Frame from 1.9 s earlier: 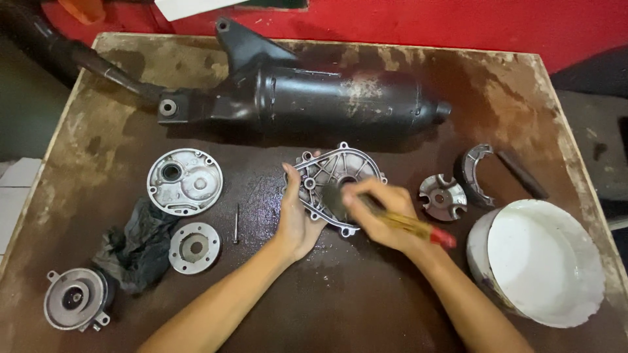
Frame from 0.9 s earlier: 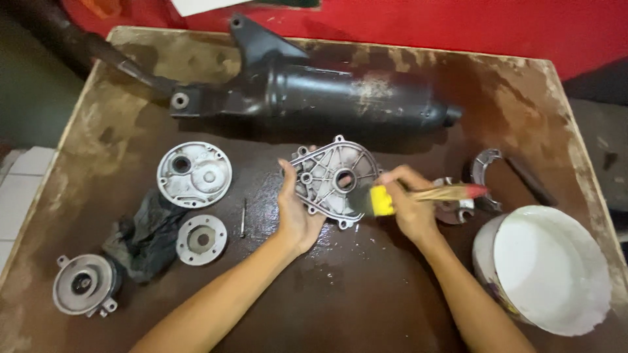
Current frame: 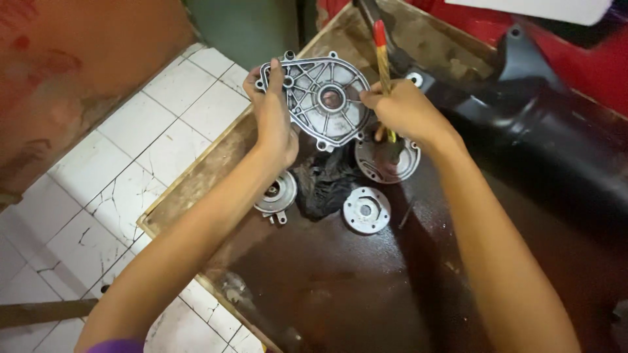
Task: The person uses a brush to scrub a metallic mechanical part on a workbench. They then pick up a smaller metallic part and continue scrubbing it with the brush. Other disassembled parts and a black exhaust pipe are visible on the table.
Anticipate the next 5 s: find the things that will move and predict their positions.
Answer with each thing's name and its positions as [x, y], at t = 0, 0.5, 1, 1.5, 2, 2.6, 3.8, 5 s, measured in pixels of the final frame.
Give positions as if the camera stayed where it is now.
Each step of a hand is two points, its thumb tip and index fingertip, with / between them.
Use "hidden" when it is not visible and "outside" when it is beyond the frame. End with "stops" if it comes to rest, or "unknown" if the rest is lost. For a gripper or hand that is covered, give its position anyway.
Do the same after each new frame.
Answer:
ribbed silver gearbox cover: [319, 100] [312, 108] [361, 121] stops
paintbrush with red-tipped handle: [387, 93] [354, 85] [478, 137] outside outside outside [585, 311] [599, 304]
small notched metal ramp plate: outside outside outside outside outside outside [540, 228] [542, 230]
left hand: [272, 63]/[266, 65] [281, 91]/[269, 92] [399, 96]/[385, 81] outside outside outside [535, 197]/[568, 212] [537, 196]/[568, 212]
right hand: [362, 95]/[362, 104] [343, 93]/[360, 94] [465, 119]/[471, 123] outside outside outside [565, 264]/[571, 266] [593, 261]/[606, 271]

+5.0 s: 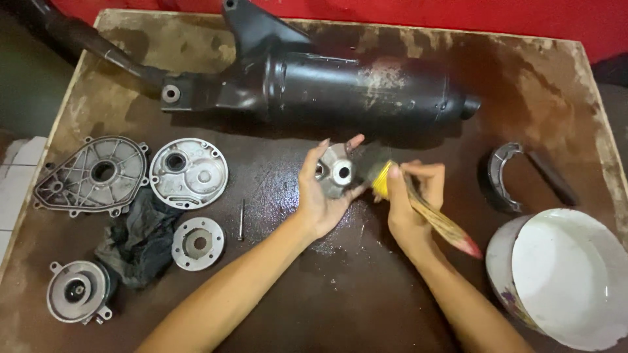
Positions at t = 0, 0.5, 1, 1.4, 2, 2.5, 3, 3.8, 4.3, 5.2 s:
paintbrush with red-tipped handle: [414, 203] [404, 209] [402, 203] [397, 217] [401, 210] [396, 216] [394, 221] [394, 217] [400, 218] [398, 212]
left hand: [322, 144]/[362, 139] [334, 143]/[368, 142] [335, 146]/[361, 146] [336, 148]/[365, 149] [321, 144]/[362, 140] stops
right hand: [394, 170]/[407, 174] [380, 178]/[391, 178] [381, 175]/[392, 171] [365, 194]/[375, 189] [374, 182]/[384, 181] [364, 194]/[374, 188] [361, 197]/[372, 192] [361, 194]/[370, 192] [366, 197]/[377, 193] [369, 188]/[376, 187]

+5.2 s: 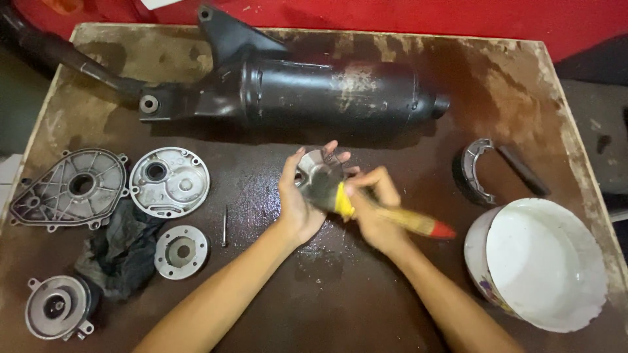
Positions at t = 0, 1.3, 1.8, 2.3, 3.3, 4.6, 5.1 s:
right hand: [350, 189]/[357, 187] [351, 192]/[359, 187] [355, 189]/[363, 186] [359, 181]/[366, 175] [361, 177]/[366, 173] [351, 188]/[357, 185] [344, 196]/[351, 193]

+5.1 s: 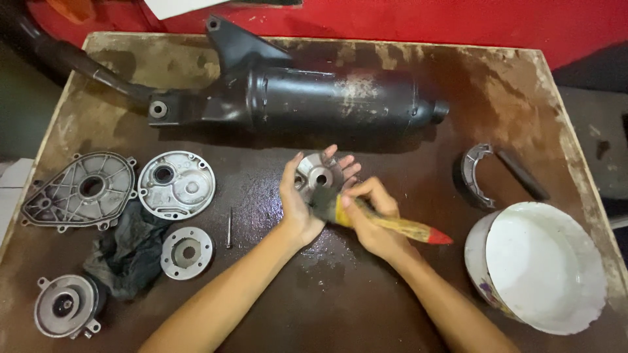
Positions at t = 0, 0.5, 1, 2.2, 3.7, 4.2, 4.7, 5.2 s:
paintbrush with red-tipped handle: [378, 221] [383, 218] [381, 219] [377, 217] [376, 221] [383, 210] [384, 206] [389, 204]
left hand: [296, 151]/[337, 146] [297, 152]/[337, 145] [297, 153]/[336, 146] [300, 152]/[339, 148] [313, 153]/[344, 150] stops
right hand: [346, 200]/[352, 196] [350, 198]/[358, 194] [349, 193]/[360, 188] [350, 194]/[357, 191] [346, 199]/[355, 191] [358, 185]/[366, 176] [360, 179]/[366, 170] [365, 178]/[370, 172]

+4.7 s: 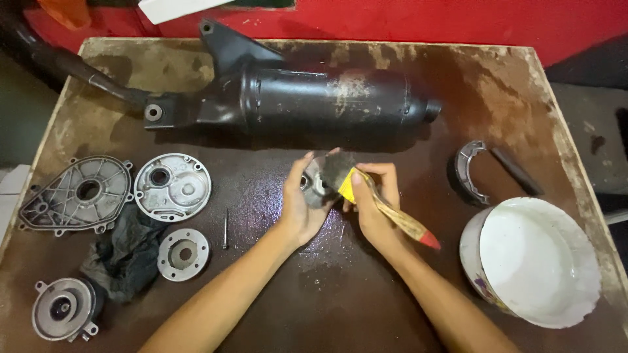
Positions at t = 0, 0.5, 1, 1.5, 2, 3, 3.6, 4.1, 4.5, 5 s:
left hand: [307, 155]/[338, 152] [306, 155]/[339, 153] [302, 154]/[338, 151] [305, 154]/[341, 153] [311, 155]/[344, 156] [314, 160]/[343, 159] [300, 156]/[336, 152] [292, 155]/[331, 151] stops
right hand: [354, 178]/[359, 169] [358, 177]/[363, 170] [343, 189]/[346, 185] [340, 193]/[344, 185] [354, 181]/[360, 173] [356, 182]/[358, 178] [358, 178]/[361, 174] [361, 176]/[367, 173] [349, 190]/[356, 187] [359, 179]/[365, 175]

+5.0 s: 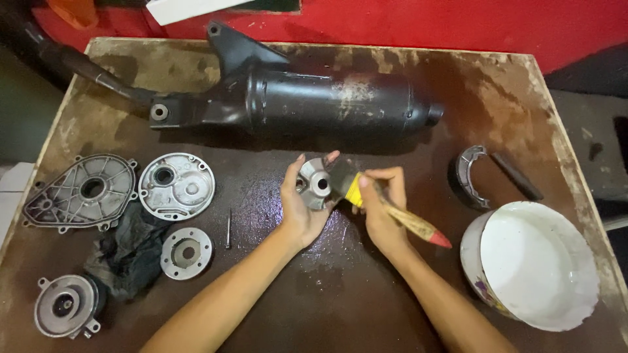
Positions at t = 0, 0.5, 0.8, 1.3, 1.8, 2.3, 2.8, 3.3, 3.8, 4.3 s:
paintbrush with red-tipped handle: [386, 207] [382, 209] [385, 207] [377, 210] [371, 209] [377, 215] [388, 209] [387, 204] stops
right hand: [361, 181]/[368, 176] [353, 186]/[358, 183] [361, 182]/[369, 178] [348, 190]/[353, 189] [338, 193]/[344, 189] [346, 197]/[349, 195] [360, 186]/[364, 186] [361, 181]/[363, 180] [358, 184]/[360, 182] [365, 178]/[367, 178]

